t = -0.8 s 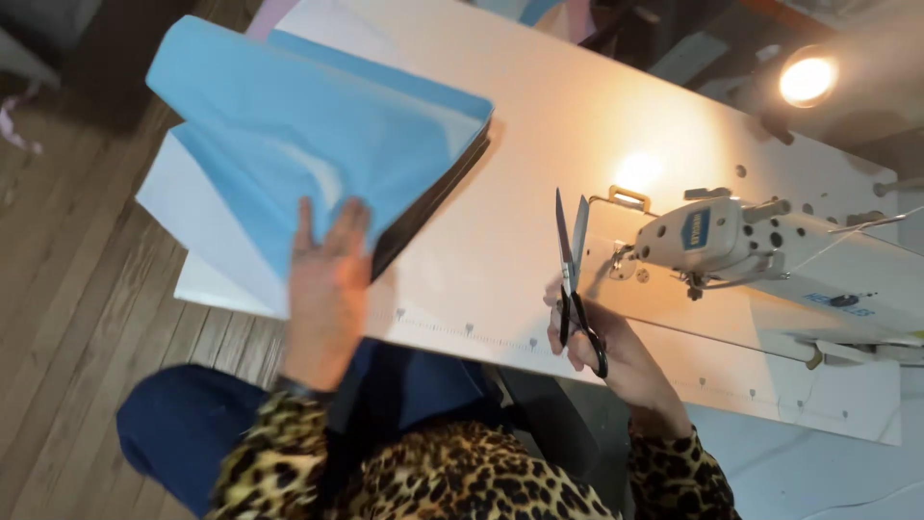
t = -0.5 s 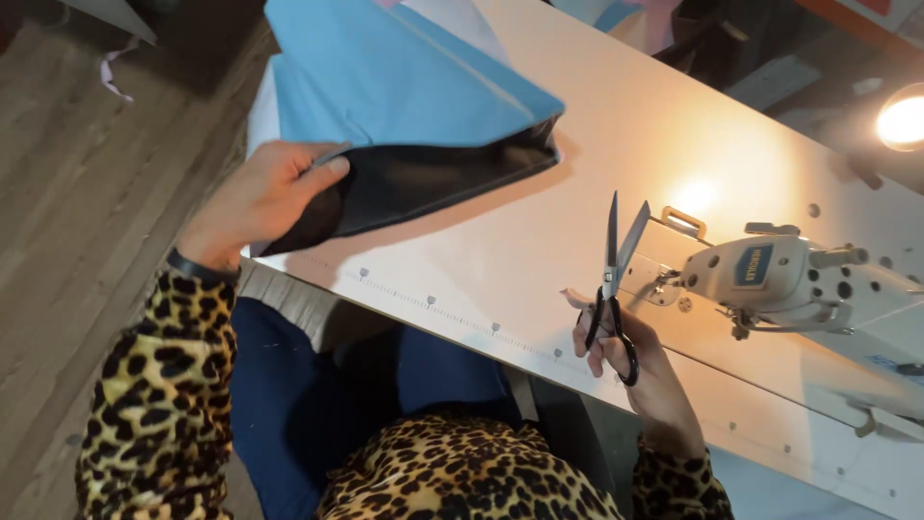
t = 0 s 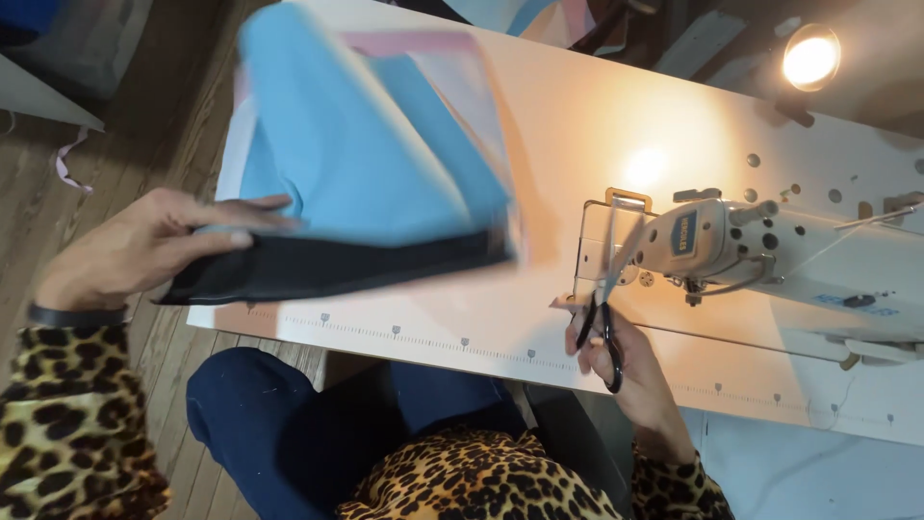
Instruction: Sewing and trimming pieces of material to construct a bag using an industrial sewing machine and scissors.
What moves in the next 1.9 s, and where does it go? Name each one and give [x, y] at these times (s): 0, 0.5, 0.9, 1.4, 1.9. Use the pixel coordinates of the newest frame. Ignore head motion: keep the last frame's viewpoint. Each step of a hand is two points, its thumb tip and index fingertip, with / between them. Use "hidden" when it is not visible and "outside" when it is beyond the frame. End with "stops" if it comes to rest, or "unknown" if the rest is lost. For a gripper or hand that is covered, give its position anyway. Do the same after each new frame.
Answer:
light blue fabric bag with black zipper: [368, 166] [390, 205] [371, 182] [359, 174] [359, 167]
black-handled scissors: [603, 293] [532, 221] [452, 211] [455, 244] [356, 292]
left hand: [239, 234]/[270, 224] [212, 220]/[202, 190] [312, 323]/[270, 291] [275, 311]/[248, 301] [270, 314]/[253, 312]
right hand: [593, 347]/[564, 310] [510, 263]/[503, 239] [438, 248]/[421, 234] [399, 264]/[418, 223] [334, 278]/[333, 263]

